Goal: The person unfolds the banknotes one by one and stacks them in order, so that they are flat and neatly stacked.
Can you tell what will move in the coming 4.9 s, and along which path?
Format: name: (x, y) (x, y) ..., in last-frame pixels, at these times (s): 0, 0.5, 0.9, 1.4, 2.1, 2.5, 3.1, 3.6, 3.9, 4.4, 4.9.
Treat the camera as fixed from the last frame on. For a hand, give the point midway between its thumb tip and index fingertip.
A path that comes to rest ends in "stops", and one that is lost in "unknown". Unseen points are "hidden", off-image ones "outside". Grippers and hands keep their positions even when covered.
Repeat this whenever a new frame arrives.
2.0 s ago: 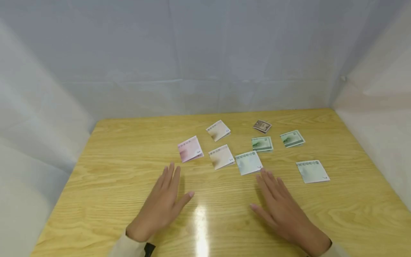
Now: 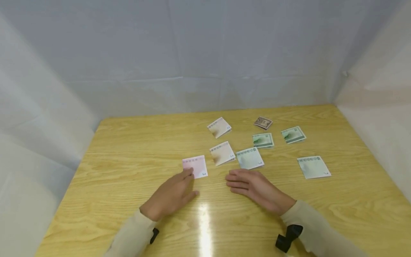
pink 100 banknote: (196, 167) (205, 177) (209, 180) (211, 180) (216, 181) (219, 178) (218, 181) (221, 180) (224, 180) stops
left hand: (191, 182) (199, 192) (202, 196) (204, 197) (212, 183) (216, 174) (216, 173) (219, 178) (218, 174) (205, 173) (197, 174)
right hand: (226, 170) (222, 170) (223, 170) (222, 171) (218, 170) (217, 169) (216, 169) (216, 171) (219, 170) (229, 169) (240, 173)

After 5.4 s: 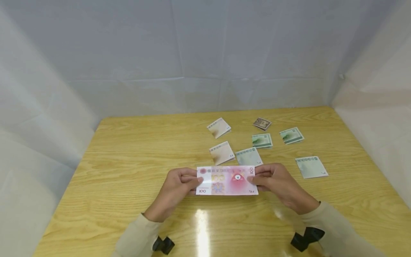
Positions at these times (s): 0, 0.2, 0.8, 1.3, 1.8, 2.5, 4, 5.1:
pink 100 banknote: (227, 181) (227, 181) (228, 193) (226, 195) (226, 194) (231, 201) stops
left hand: (197, 177) (198, 178) (200, 190) (198, 194) (198, 196) (203, 180) (239, 181) (242, 178)
right hand: (242, 175) (244, 176) (243, 187) (241, 190) (242, 189) (255, 167) (254, 160) (256, 159)

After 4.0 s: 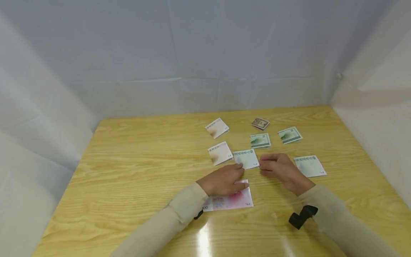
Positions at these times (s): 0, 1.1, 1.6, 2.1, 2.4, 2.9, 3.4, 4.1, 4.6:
pale green 50 banknote: (246, 159) (249, 160) (249, 161) (250, 160) (248, 160) (239, 163) (229, 170) (227, 174) (227, 173)
left hand: (238, 181) (241, 178) (242, 175) (242, 172) (241, 168) (234, 163) (227, 166) (220, 168) (209, 169)
right hand: (253, 160) (254, 159) (254, 157) (251, 158) (247, 158) (233, 162) (223, 168) (221, 171) (231, 168)

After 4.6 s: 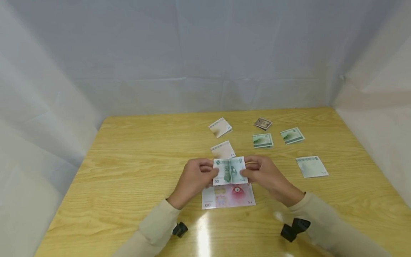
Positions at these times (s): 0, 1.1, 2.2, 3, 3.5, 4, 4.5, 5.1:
pale green 50 banknote: (230, 171) (230, 172) (228, 187) (228, 192) stops
left hand: (212, 167) (202, 170) (201, 186) (201, 193) (200, 194) (200, 189) (200, 185) (199, 184)
right hand: (233, 166) (242, 168) (241, 183) (242, 189) (243, 188) (254, 176) (289, 160) (308, 164)

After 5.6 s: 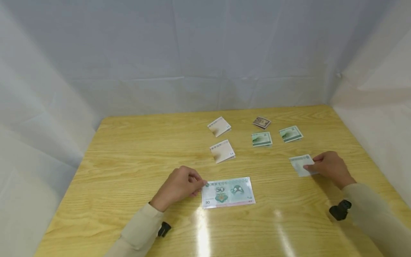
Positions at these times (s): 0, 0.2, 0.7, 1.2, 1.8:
pale green 50 banknote: (302, 166) (296, 164) (285, 163) (275, 164) (264, 162)
right hand: (301, 164) (295, 163) (282, 161) (273, 160) (263, 157)

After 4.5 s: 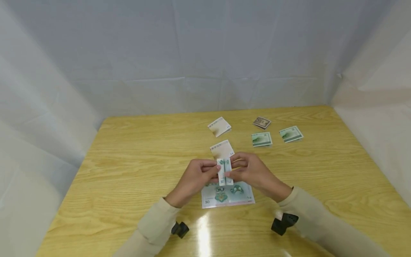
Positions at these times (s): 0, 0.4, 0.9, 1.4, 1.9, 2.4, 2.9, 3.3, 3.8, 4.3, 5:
pale green 50 banknote: (225, 172) (225, 171) (226, 171) (228, 173) (227, 181) (227, 189) stops
left hand: (215, 166) (207, 167) (202, 169) (200, 171) (199, 178) (201, 187) (199, 191) (199, 193) (199, 173) (212, 163) (216, 168)
right hand: (220, 167) (227, 163) (237, 165) (242, 168) (241, 178) (241, 185) (241, 187) (242, 187) (242, 173) (238, 157) (232, 149)

